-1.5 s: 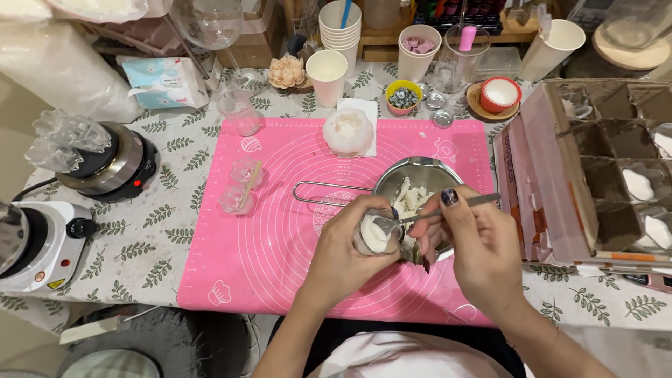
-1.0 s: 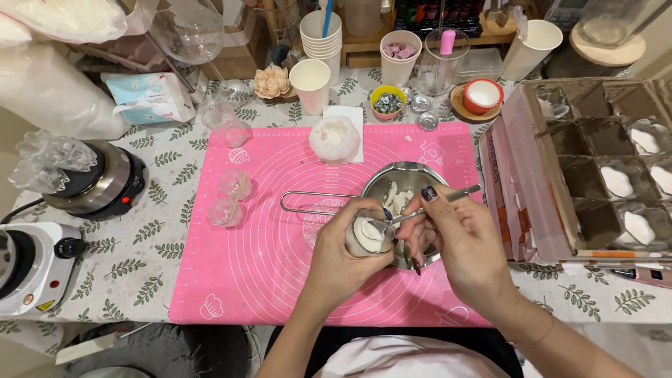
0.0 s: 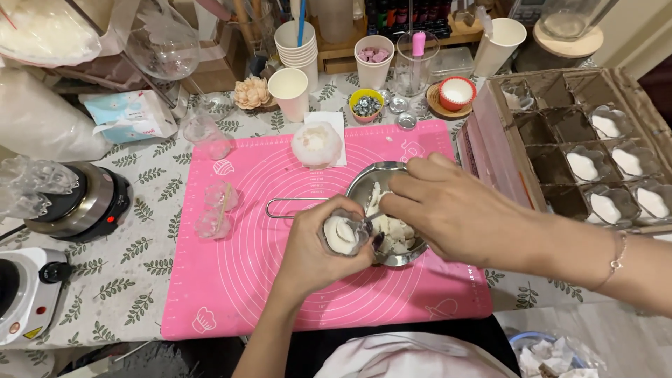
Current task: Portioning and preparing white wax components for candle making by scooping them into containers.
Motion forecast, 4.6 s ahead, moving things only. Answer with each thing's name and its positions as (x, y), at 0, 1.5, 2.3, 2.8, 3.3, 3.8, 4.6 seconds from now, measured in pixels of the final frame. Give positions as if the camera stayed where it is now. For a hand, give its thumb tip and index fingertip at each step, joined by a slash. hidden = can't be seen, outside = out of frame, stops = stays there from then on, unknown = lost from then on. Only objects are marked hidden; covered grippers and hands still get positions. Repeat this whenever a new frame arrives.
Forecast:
small clear glass candle cup: (343, 234) (356, 220) (352, 211) (340, 213) (345, 226) (347, 235) (351, 208)
metal spoon: (374, 216) (386, 205) (388, 208) (380, 205) (377, 215) hidden hidden
left hand: (371, 246)/(360, 223) (384, 234)/(375, 208) (375, 214)/(357, 186) (367, 218)/(352, 194) (369, 246)/(367, 216) (360, 264)/(369, 234) (362, 234)/(367, 210)
right hand: (417, 226)/(395, 209) (410, 205)/(399, 197) (416, 214)/(409, 212) (404, 210)/(385, 196) (408, 227)/(397, 210) (425, 238)/(400, 219) (397, 208)/(389, 206)

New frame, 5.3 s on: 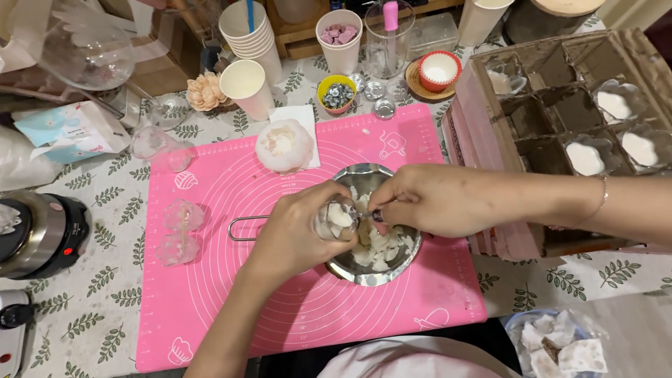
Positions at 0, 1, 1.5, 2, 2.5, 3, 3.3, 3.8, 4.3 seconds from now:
small clear glass candle cup: (336, 218) (328, 230) (325, 223) (333, 235) (332, 232) (335, 234) (333, 242) (341, 244) (344, 239)
left hand: (354, 239)/(347, 201) (351, 239)/(339, 202) (349, 241)/(339, 210) (350, 269)/(351, 244) (355, 260)/(354, 242) (356, 262)/(346, 237) (348, 277)/(346, 248) (360, 281)/(348, 253) (361, 273)/(351, 241)
right hand: (380, 220)/(370, 225) (373, 242)/(376, 264) (388, 214)/(364, 197) (407, 242)/(375, 232) (398, 257)/(370, 235) (369, 239)/(371, 228) (405, 248)/(374, 232) (393, 257)/(362, 242) (389, 254)/(364, 231)

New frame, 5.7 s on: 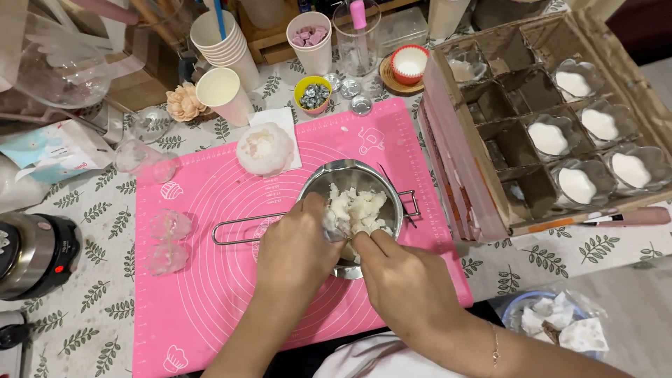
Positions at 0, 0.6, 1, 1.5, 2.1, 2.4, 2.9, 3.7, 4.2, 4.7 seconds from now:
small clear glass candle cup: (335, 224) (301, 230) (303, 233) (316, 226) (233, 239) (100, 311) (76, 342) (64, 369) (101, 343) (212, 277)
metal spoon: hidden (373, 228) (381, 239) (357, 236) (368, 238) (315, 259) (258, 300) stops
wooden craft stick: (170, 240) (170, 240) (170, 240) (170, 240) (170, 240) (170, 240) (170, 240) (153, 253) (145, 258) (270, 258)
left hand: (342, 234)/(318, 216) (319, 244)/(300, 218) (320, 240)/(299, 210) (317, 238)/(298, 212) (270, 243)/(251, 221) (139, 287)/(96, 287) (113, 323)/(66, 324) (98, 346)/(62, 349) (130, 332)/(92, 328) (228, 273)/(187, 259)
right hand: (363, 258)/(364, 256) (396, 247)/(392, 232) (416, 255)/(408, 234) (377, 260)/(371, 238) (392, 268)/(381, 238) (359, 267)/(343, 242) (189, 295)/(139, 260) (169, 299)/(156, 270) (158, 290)/(163, 280) (309, 295)/(289, 273)

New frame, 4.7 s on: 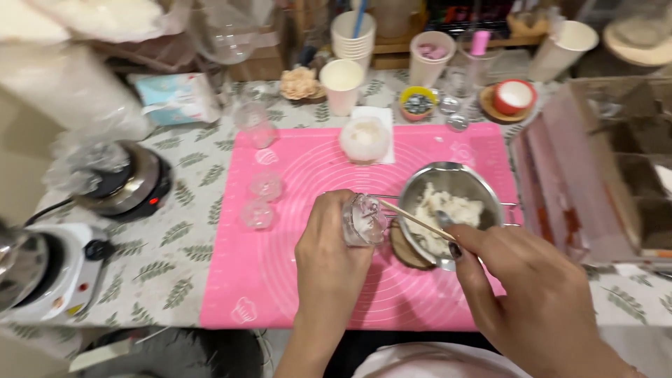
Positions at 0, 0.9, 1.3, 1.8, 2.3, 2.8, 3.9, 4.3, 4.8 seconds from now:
small clear glass candle cup: (363, 220) (425, 211) (426, 206) (426, 203) (412, 199) (419, 209) (411, 191) (415, 194) (418, 193)
wooden craft stick: (415, 219) (452, 212) (467, 204) (438, 212) (446, 192) (441, 210) (437, 191) (440, 193) (429, 197)
left hand: (373, 222)/(351, 199) (442, 214)/(429, 186) (439, 208)/(433, 180) (436, 204)/(426, 178) (431, 192)/(415, 177) (438, 204)/(425, 183) (438, 197)/(408, 158) (445, 204)/(420, 178) (450, 200)/(426, 183)
right hand: (464, 256)/(455, 230) (503, 235)/(495, 225) (529, 230)/(523, 220) (474, 233)/(488, 242) (500, 224)/(493, 194) (494, 235)/(471, 209) (482, 206)/(467, 192) (476, 214)/(474, 191) (481, 233)/(462, 208)

